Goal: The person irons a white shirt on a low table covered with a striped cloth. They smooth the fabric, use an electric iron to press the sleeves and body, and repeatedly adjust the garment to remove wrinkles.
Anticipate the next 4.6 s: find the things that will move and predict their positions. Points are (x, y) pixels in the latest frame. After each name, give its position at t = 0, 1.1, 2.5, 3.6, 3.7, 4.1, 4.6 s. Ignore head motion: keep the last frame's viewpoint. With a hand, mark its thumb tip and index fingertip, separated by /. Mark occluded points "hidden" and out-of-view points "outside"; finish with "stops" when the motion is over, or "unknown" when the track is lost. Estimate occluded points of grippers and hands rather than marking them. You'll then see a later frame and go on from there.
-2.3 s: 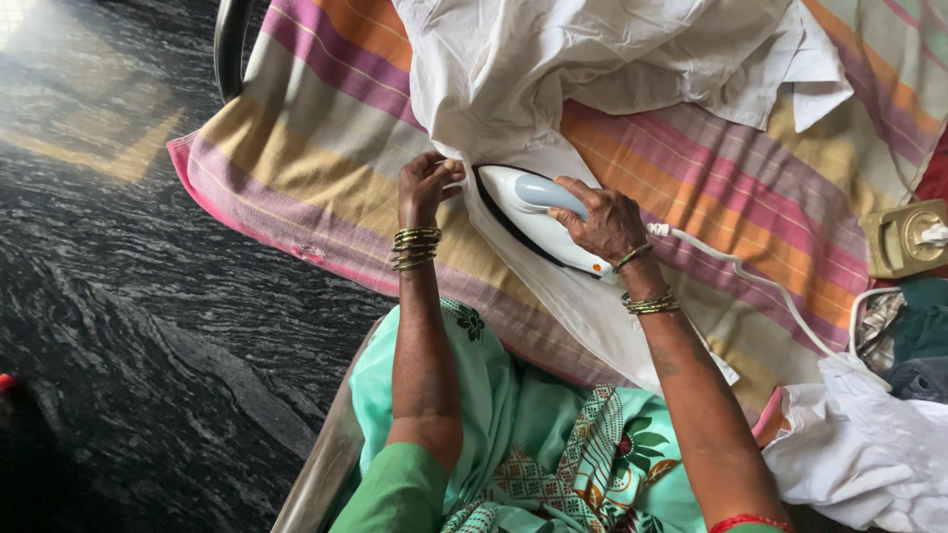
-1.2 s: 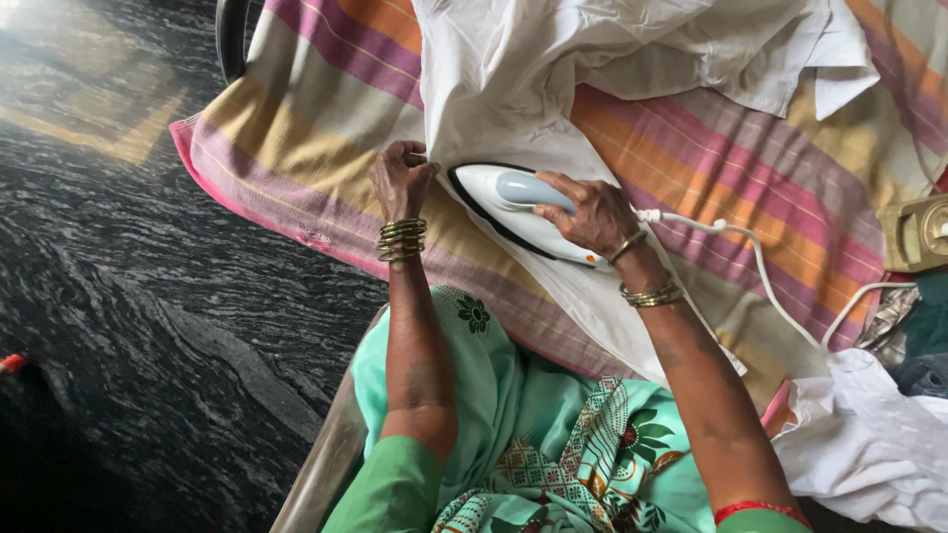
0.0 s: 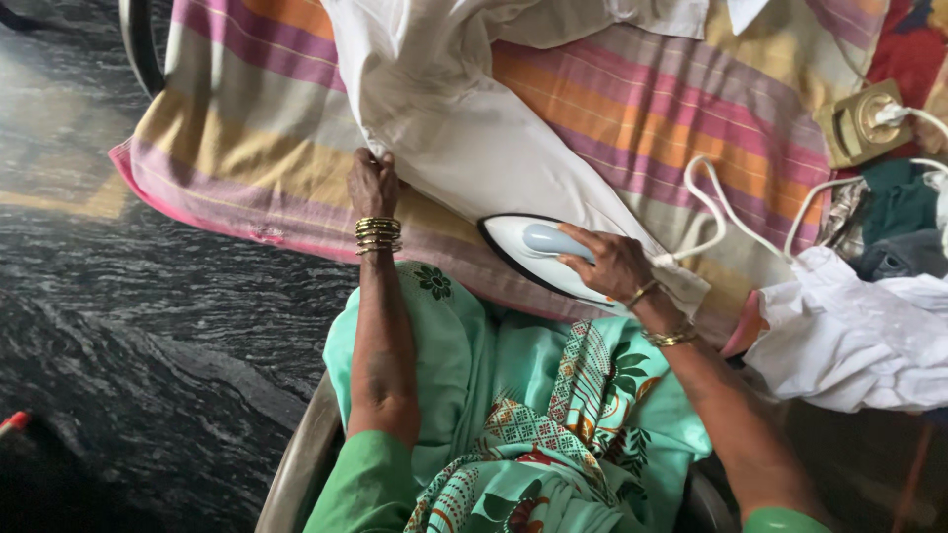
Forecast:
white electric iron: (552, 255) (525, 149) (467, 176) (624, 226) (626, 220) (575, 181) (598, 184)
left hand: (389, 155)/(376, 161) (383, 164)/(379, 163) (373, 132)/(372, 116) (450, 154)/(441, 109) (454, 152)/(447, 108) (471, 145)/(469, 103) (478, 144)/(471, 97)
right hand: (559, 261)/(559, 227) (528, 137)/(544, 108) (479, 190)/(466, 153) (629, 221)/(645, 199) (635, 212)/(653, 192) (580, 178)/(595, 150) (602, 180)/(610, 151)

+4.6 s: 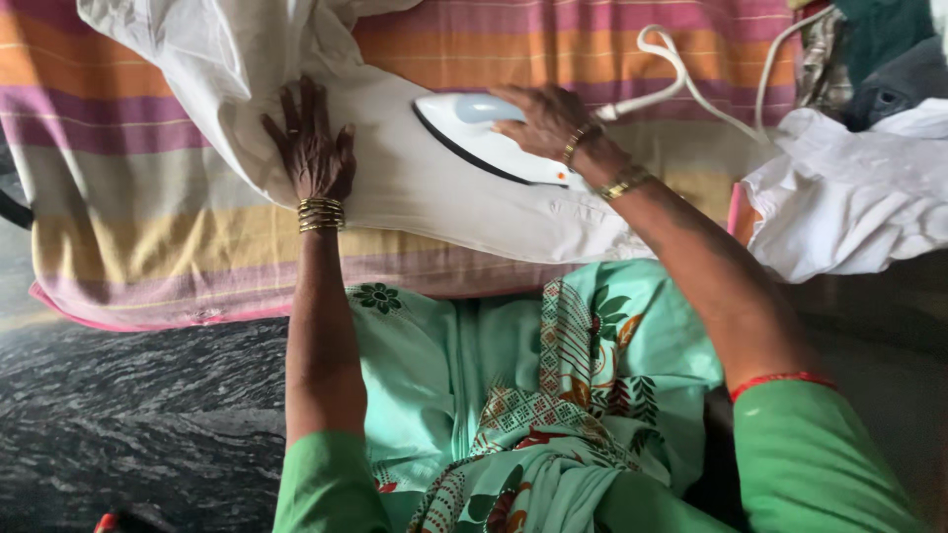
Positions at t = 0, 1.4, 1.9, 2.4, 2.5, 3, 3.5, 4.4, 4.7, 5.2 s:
white electric iron: (492, 133) (700, 236) (743, 225) (546, 161) (508, 146) (521, 181) (672, 28) (747, 110) (743, 101) (714, 100)
white long-sleeved shirt: (326, 62) (326, 62) (326, 62) (326, 62) (326, 62) (321, 82) (315, 82) (314, 75) (326, 74) (333, 66)
left hand: (356, 135)/(324, 86) (493, 217)/(483, 176) (513, 241)/(513, 201) (375, 232)/(360, 216) (344, 213)/(330, 207) (326, 195)/(309, 192) (328, 197)/(317, 190) (346, 191)/(334, 185) (348, 188)/(335, 181) (349, 190)/(339, 178)
right hand: (494, 128)/(492, 89) (702, 241)/(687, 209) (744, 219)/(749, 182) (548, 151)/(548, 112) (518, 140)/(516, 102) (543, 172)/(534, 136) (707, 48)/(738, 22) (714, 144)/(756, 126) (704, 151)/(744, 126) (481, 213)/(474, 201)

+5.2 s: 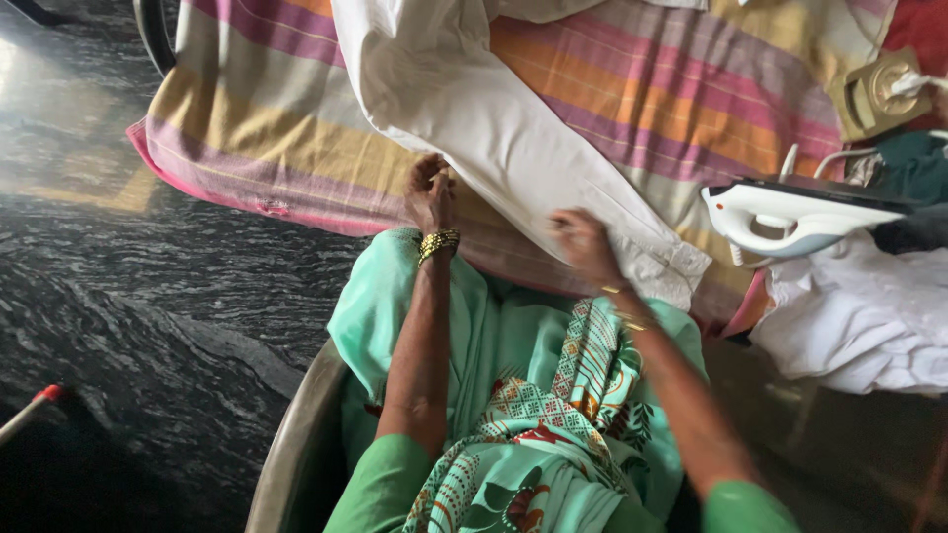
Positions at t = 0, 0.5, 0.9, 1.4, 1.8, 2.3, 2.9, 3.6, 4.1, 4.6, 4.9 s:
white long-sleeved shirt: (447, 65) (449, 65) (453, 68) (464, 65) (466, 62) (465, 49) (471, 34) stops
left hand: (444, 169)/(439, 155) (453, 167)/(446, 160) (462, 172)/(461, 175) (461, 188)/(461, 191) (462, 189)/(457, 190) (429, 145)/(423, 139) (412, 127)/(397, 122) (390, 135)/(379, 116) (383, 104)/(380, 105) (390, 106)/(387, 105) (374, 118)/(376, 116)
right hand: (555, 231)/(552, 218) (497, 167)/(500, 169) (491, 179)/(493, 177) (443, 166)/(449, 158) (447, 159)/(452, 154) (468, 151)/(468, 154) (401, 115)/(408, 95) (390, 94)/(397, 99) (390, 88)/(385, 85) (394, 87)/(387, 82) (392, 98)/(391, 94)

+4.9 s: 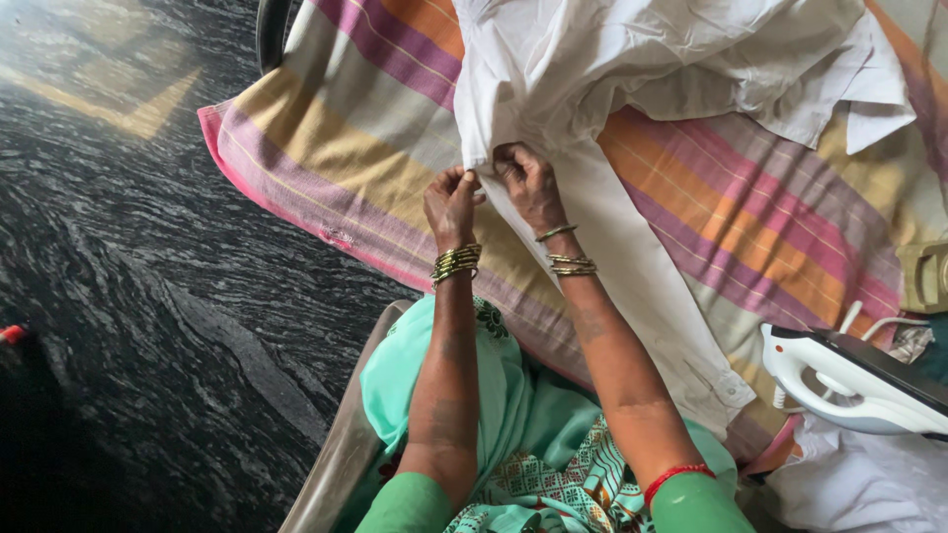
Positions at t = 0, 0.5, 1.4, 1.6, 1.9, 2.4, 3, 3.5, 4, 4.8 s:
white long-sleeved shirt: (567, 101) (570, 108) (573, 121) (572, 119) (569, 119) (565, 117) (561, 122) (564, 129) (565, 138) (550, 151)
left hand: (470, 172)/(471, 169) (456, 179)/(459, 172) (437, 183)/(439, 156) (456, 183)/(452, 178) (468, 183)/(465, 190) (462, 178)/(449, 168) (454, 181)/(461, 168) (451, 185)/(463, 172) (457, 188)/(457, 168) (449, 179)/(448, 165)
right hand: (499, 162)/(497, 157) (535, 159)/(545, 125) (604, 116)/(608, 103) (599, 112)/(610, 101) (598, 113)/(607, 101) (594, 116)/(604, 104) (592, 117)/(602, 106) (587, 218)/(595, 203) (556, 292)/(574, 275) (558, 304)/(563, 299)

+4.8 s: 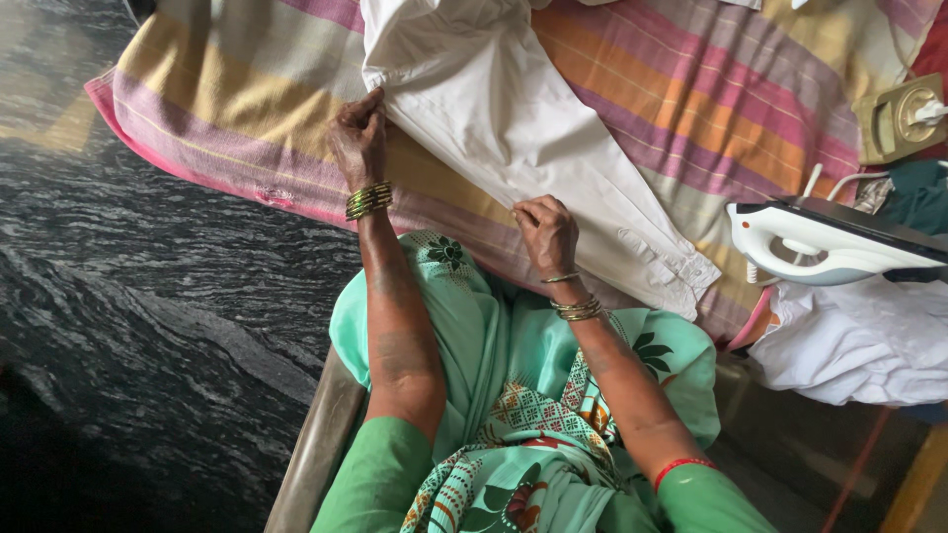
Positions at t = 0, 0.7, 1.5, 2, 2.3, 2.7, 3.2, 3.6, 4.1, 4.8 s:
white long-sleeved shirt: (477, 52) (477, 50) (478, 33) (476, 7) (476, 13) (476, 17) (491, 39) (487, 61) stops
left hand: (379, 104)/(375, 88) (374, 106)/(377, 91) (401, 122)/(372, 87) (421, 140)/(386, 99) (423, 133)/(381, 75) (423, 135)/(372, 70) (429, 136)/(388, 68) (418, 124)/(420, 122) (460, 165)/(417, 95) (463, 167)/(413, 92)
right hand: (514, 214)/(518, 208) (513, 221)/(516, 217) (503, 218)/(508, 215) (531, 66)/(544, 52) (539, 40)/(547, 38) (541, 46)/(548, 30) (546, 238)/(550, 223) (554, 246)/(553, 242) (578, 270)/(579, 259) (608, 291)/(615, 282)

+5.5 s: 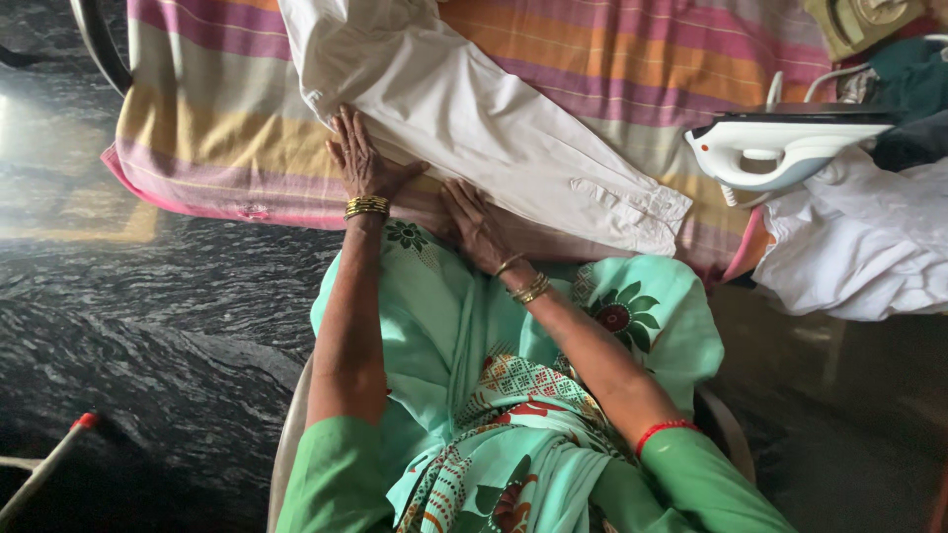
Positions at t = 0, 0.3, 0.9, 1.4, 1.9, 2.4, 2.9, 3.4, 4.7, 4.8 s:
white electric iron: (781, 150) (781, 150) (781, 150) (781, 150) (781, 150) (781, 150) (785, 144) (636, 102) (417, 158) (396, 145)
white long-sleeved shirt: (406, 52) (406, 52) (391, 25) (398, 30) (398, 45) stops
left hand: (425, 169)/(351, 110) (426, 169)/(350, 108) (422, 166)/(345, 108) (427, 168)/(340, 107) (427, 166)/(341, 109) (428, 173)/(347, 117) (359, 161)/(337, 129) (332, 138)/(325, 120) (321, 152)/(297, 124) (320, 155)/(296, 125)
right hand: (445, 226)/(445, 187) (481, 186)/(476, 168) (495, 77)/(503, 70) (509, 64)/(513, 62) (478, 217)/(466, 175) (747, 230)/(766, 225) (758, 174)/(788, 160) (661, 112)/(677, 82) (431, 154)/(418, 115) (413, 143)/(399, 103)

